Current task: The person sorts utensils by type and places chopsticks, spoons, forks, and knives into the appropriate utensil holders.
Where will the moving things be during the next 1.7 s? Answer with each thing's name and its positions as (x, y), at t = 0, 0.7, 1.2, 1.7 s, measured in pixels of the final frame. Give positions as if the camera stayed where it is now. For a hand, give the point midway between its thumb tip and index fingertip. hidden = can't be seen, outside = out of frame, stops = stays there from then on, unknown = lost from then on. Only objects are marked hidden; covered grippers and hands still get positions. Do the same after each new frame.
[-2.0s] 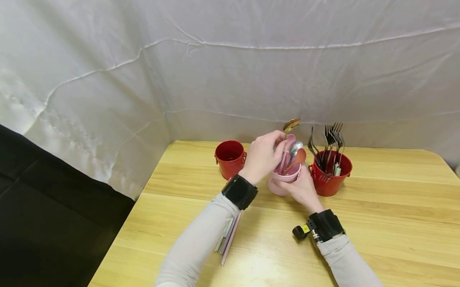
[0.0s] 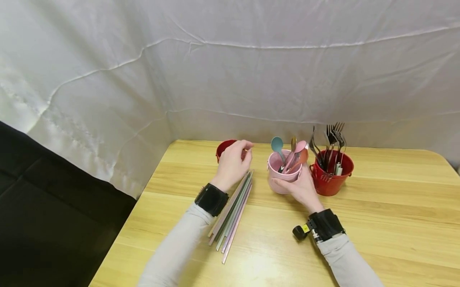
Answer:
small red bucket: (225, 151) (232, 159) stops
left hand: (253, 148) (236, 146) (230, 149) (232, 151)
right hand: (285, 167) (287, 165) (292, 159) (294, 154)

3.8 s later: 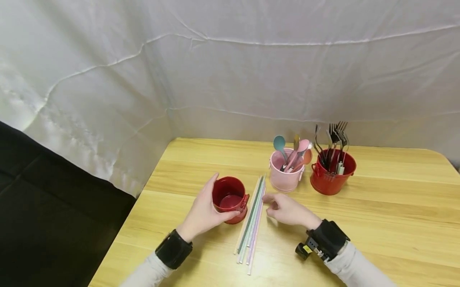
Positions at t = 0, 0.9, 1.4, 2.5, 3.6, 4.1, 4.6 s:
small red bucket: (230, 199) (236, 194) (236, 190) (236, 191) (235, 190) (234, 191) (229, 192)
pink chopstick: (257, 230) (279, 226) (281, 222) (287, 211) (271, 141) (241, 156) (230, 167)
left hand: (230, 193) (235, 186) (241, 186) (241, 186) (240, 187) (239, 188) (233, 189)
right hand: (267, 205) (274, 218) (278, 219) (284, 203) (268, 148) (241, 158) (232, 165)

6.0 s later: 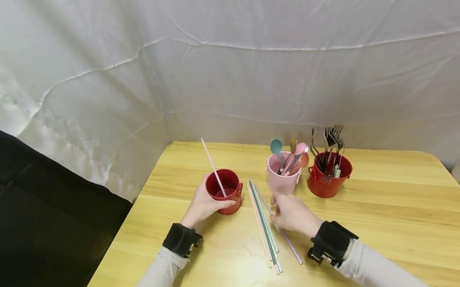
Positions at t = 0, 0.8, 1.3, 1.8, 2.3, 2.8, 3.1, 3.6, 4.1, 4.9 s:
lavender chopstick: (278, 225) (282, 223) (285, 220) (284, 214) (280, 207) (272, 188) (267, 176) (254, 151) (237, 145) (221, 166)
right hand: (273, 212) (284, 223) (285, 222) (282, 213) (279, 205) (271, 189) (267, 179) (253, 157) (237, 152) (232, 166)

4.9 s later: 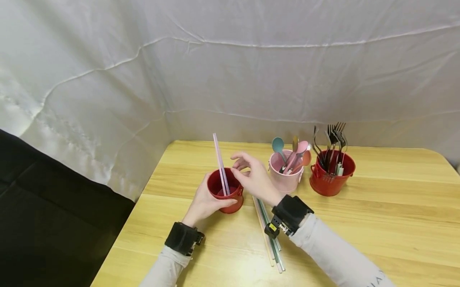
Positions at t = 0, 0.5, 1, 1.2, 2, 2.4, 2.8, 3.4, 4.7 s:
dark green chopstick: (265, 220) (265, 220) (265, 220) (265, 220) (265, 220) (269, 219) (270, 219) (270, 218) (277, 213)
right hand: (233, 165) (246, 174) (256, 187) (259, 196) (263, 214) (268, 216) (270, 219) (271, 219) (277, 211)

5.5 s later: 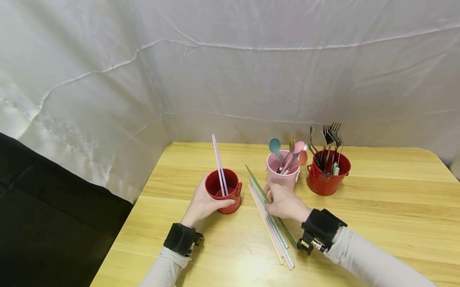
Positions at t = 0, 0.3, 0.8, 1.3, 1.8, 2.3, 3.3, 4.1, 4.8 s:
dark green chopstick: (272, 206) (268, 200) (263, 185) (251, 159) (245, 145) (235, 153) (221, 165) stops
right hand: (268, 201) (265, 195) (260, 180) (252, 162) (242, 152) (234, 159) (237, 169) (251, 189) (268, 207)

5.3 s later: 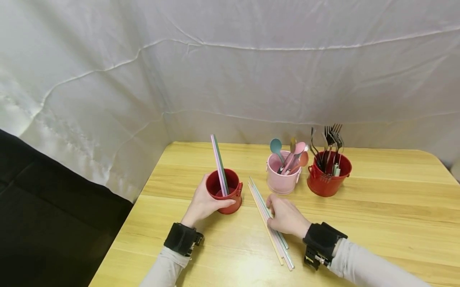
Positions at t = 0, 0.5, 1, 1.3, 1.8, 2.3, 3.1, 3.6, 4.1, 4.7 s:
pale mint chopstick: (270, 214) (272, 213) (274, 211) (276, 212) (277, 209) (271, 204) (261, 187) (251, 165) (247, 141) (237, 146)
right hand: (270, 214) (272, 214) (275, 212) (276, 213) (279, 210) (272, 204) (264, 192) (253, 172) (246, 153) (237, 157)

